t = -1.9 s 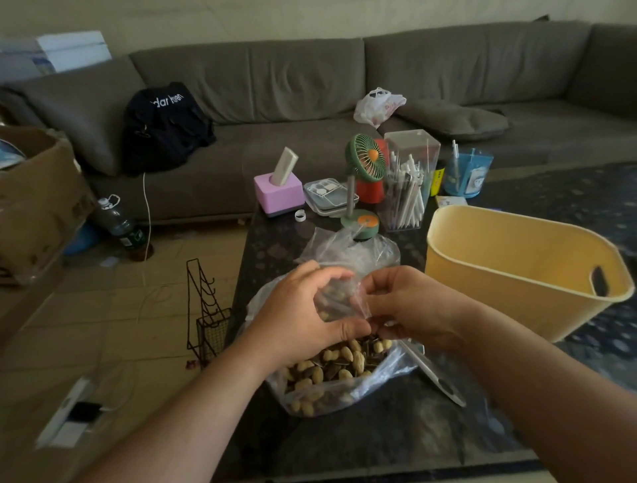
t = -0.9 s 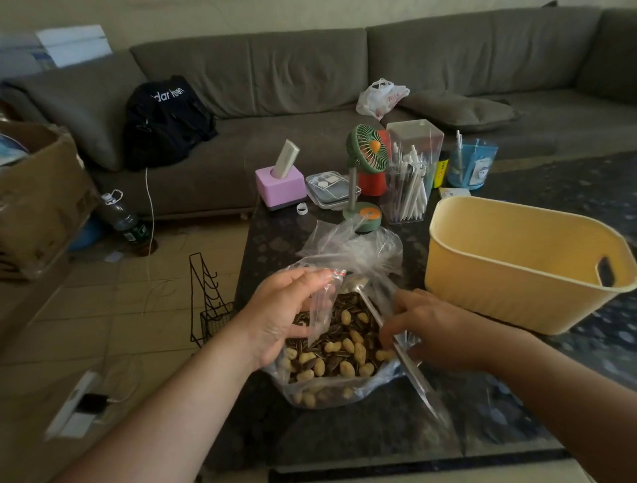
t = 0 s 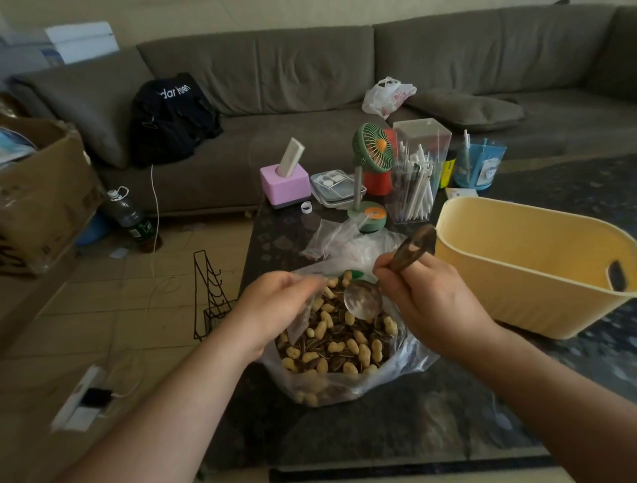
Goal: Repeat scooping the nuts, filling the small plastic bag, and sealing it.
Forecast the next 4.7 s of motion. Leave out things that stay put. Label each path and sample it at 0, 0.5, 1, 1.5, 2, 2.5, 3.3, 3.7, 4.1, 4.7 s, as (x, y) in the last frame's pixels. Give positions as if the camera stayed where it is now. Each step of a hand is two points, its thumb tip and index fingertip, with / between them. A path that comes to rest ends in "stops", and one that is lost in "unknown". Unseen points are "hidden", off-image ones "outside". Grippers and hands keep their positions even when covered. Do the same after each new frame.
small clear zip bag: (302, 313) (318, 307) (310, 283) (336, 296) (341, 297) (337, 295) (333, 286) (323, 279) (295, 270) (307, 282)
metal ladle: (388, 271) (361, 297) (412, 251) (436, 225) (415, 217) (404, 227) (390, 244) (383, 258) (392, 258) (368, 272)
left hand: (327, 273)/(325, 291) (331, 268)/(348, 294) (338, 281)/(325, 278) (360, 308)/(345, 282) (363, 306)/(348, 284) (363, 304)/(339, 266) (361, 298)/(327, 249) (354, 294)/(314, 243) (316, 267)/(270, 230) (333, 280)/(292, 253)
right hand: (382, 268)/(377, 271) (354, 293)/(352, 292) (395, 251)/(391, 266) (419, 217)/(412, 235) (389, 222)/(391, 236) (375, 235)/(378, 244) (368, 244)/(369, 246) (369, 249)/(369, 246) (377, 257)/(379, 271) (349, 277)/(348, 291)

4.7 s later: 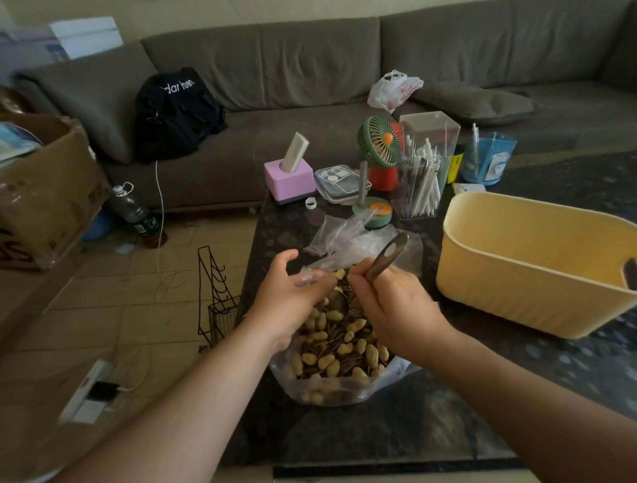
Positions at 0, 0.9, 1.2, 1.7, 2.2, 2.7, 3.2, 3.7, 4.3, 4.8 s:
small clear zip bag: (311, 279) (330, 285) (330, 287) (320, 276) (312, 280) (315, 281) (318, 282) (316, 282) (310, 287) (337, 283)
metal ladle: (374, 270) (412, 214) (385, 232) (371, 261) (385, 265) (402, 256) (427, 218) (411, 234) (398, 332) (400, 353)
left hand: (337, 277)/(295, 249) (355, 297)/(323, 237) (354, 295)/(317, 234) (347, 289)/(305, 231) (336, 285)/(297, 234) (338, 286)/(299, 234) (341, 292)/(304, 236) (334, 290)/(305, 235) (323, 273)/(326, 273) (324, 262)/(331, 259)
right hand: (353, 274)/(352, 288) (393, 209)/(392, 227) (370, 232)/(371, 244) (360, 255)/(356, 250) (378, 263)/(379, 273) (392, 249)/(386, 265) (412, 211)/(405, 228) (396, 229)/(388, 235) (395, 350)/(369, 326) (375, 274)/(372, 252)

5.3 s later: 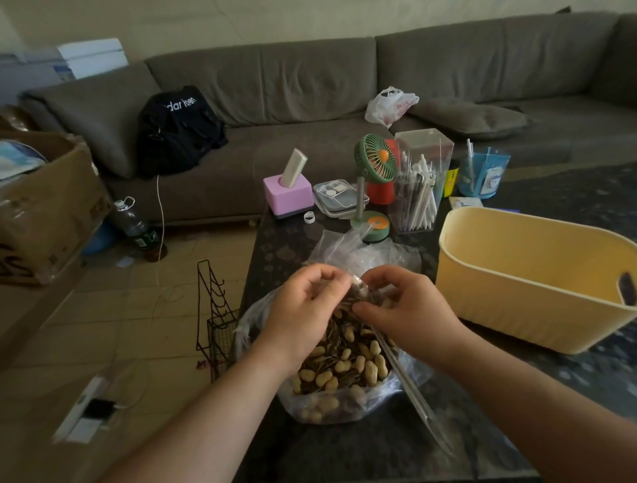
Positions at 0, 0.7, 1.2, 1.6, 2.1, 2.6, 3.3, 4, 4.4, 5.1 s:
small clear zip bag: (350, 297) (352, 292) (354, 322) (359, 320) (365, 325) (362, 335) (356, 295) (347, 297) stops
left hand: (346, 274)/(352, 280) (335, 286)/(343, 264) (344, 298)/(346, 291) (338, 289)/(343, 282) (342, 296)/(351, 291) (337, 313)/(347, 312) (344, 277)/(341, 269) (333, 269)/(339, 268) stops
right hand: (352, 307)/(358, 286) (367, 306)/(355, 293) (367, 320)/(350, 314) (372, 316)/(354, 317) (375, 314)/(356, 317) (370, 327)/(357, 332) (357, 310)/(361, 293) (369, 275)/(369, 283) stops

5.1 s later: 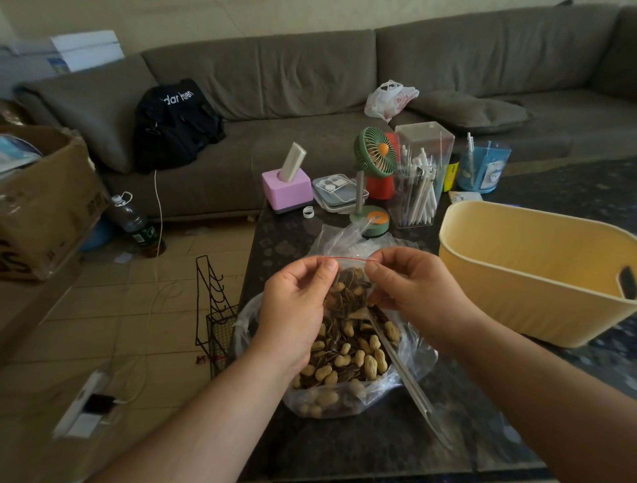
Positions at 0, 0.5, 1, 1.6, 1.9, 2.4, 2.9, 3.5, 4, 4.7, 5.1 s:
small clear zip bag: (347, 289) (352, 289) (353, 296) (354, 299) (357, 301) (359, 301) (354, 303) (352, 308) (367, 276) (359, 284) (355, 284)
left hand: (330, 262)/(337, 261) (339, 267)/(344, 260) (341, 269)/(348, 265) (341, 270)/(347, 264) (346, 273)/(352, 267) (348, 275)/(356, 268) (348, 275)/(353, 274) (345, 275)/(352, 278) (352, 274)/(358, 271) (351, 269)/(350, 261) (347, 266)/(343, 254)
right hand: (367, 269)/(367, 274) (368, 267)/(368, 276) (362, 271)/(363, 278) (360, 273)/(360, 275) (360, 275)/(360, 279) (360, 276)/(360, 277) (359, 279)/(360, 278) (358, 278)/(363, 286) (387, 246)/(387, 267) (352, 287)/(356, 276) (361, 272)/(362, 275)

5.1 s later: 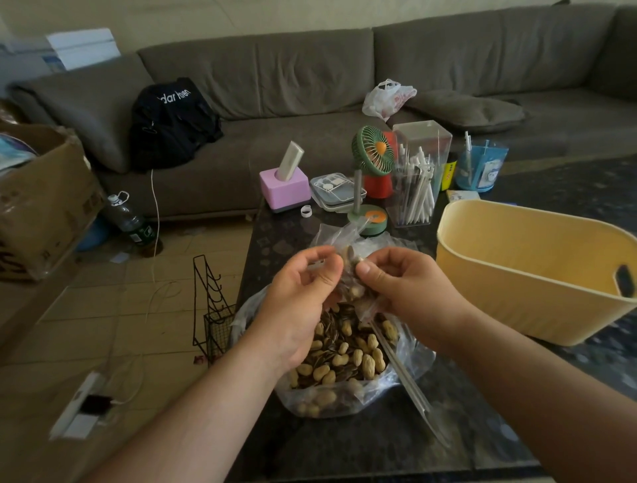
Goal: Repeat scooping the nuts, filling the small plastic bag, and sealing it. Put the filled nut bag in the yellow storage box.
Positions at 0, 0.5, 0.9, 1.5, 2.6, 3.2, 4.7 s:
small clear zip bag: (352, 284) (358, 284) (355, 288) (400, 233) (464, 303) (463, 302) (467, 271)
yellow storage box: (536, 269) (536, 269) (536, 269) (536, 269) (558, 291) (555, 288) (544, 276)
left hand: (345, 265)/(341, 253) (342, 267)/(349, 263) (348, 268)/(346, 264) (344, 214)/(377, 225) (451, 298)/(451, 284) (451, 294)/(447, 279) (313, 234)/(312, 239)
right hand: (359, 271)/(360, 275) (363, 261)/(353, 268) (361, 258)/(347, 273) (404, 221)/(390, 225) (455, 267)/(458, 267) (481, 293)/(442, 278) (369, 274)/(356, 271)

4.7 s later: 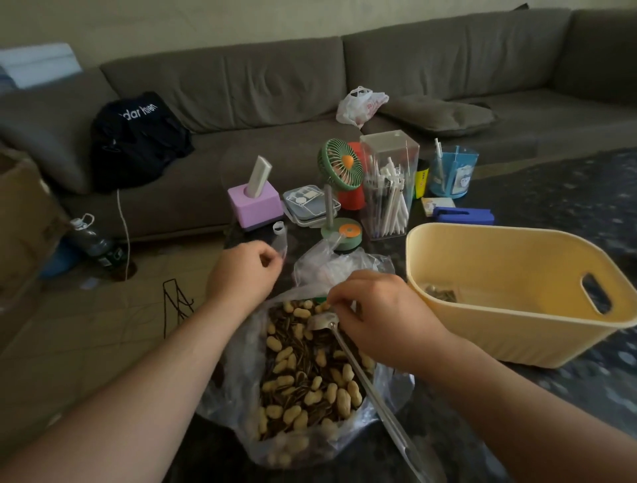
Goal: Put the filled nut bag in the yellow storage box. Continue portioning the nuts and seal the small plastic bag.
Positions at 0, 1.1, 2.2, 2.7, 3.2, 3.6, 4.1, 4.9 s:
metal ladle: (370, 391) (370, 391) (370, 391) (367, 395) (357, 357) (375, 302) (356, 345) (386, 302)
small clear zip bag: (279, 244) (310, 324) (304, 323) (277, 341) (280, 341) (274, 342) (289, 347) (256, 338)
left hand: (281, 257)/(280, 263) (340, 344)/(326, 280) (327, 347)/(313, 296) (307, 362)/(305, 323) (309, 351)/(302, 320) (304, 348)/(292, 326) (314, 352)/(307, 345) (290, 337)/(279, 320)
right hand: (337, 301)/(325, 299) (329, 312)/(328, 313) (342, 323)/(338, 328) (391, 423)/(361, 413) (347, 355)/(321, 334) (365, 298)/(373, 314) (343, 334)/(369, 363) (370, 294)/(362, 321)

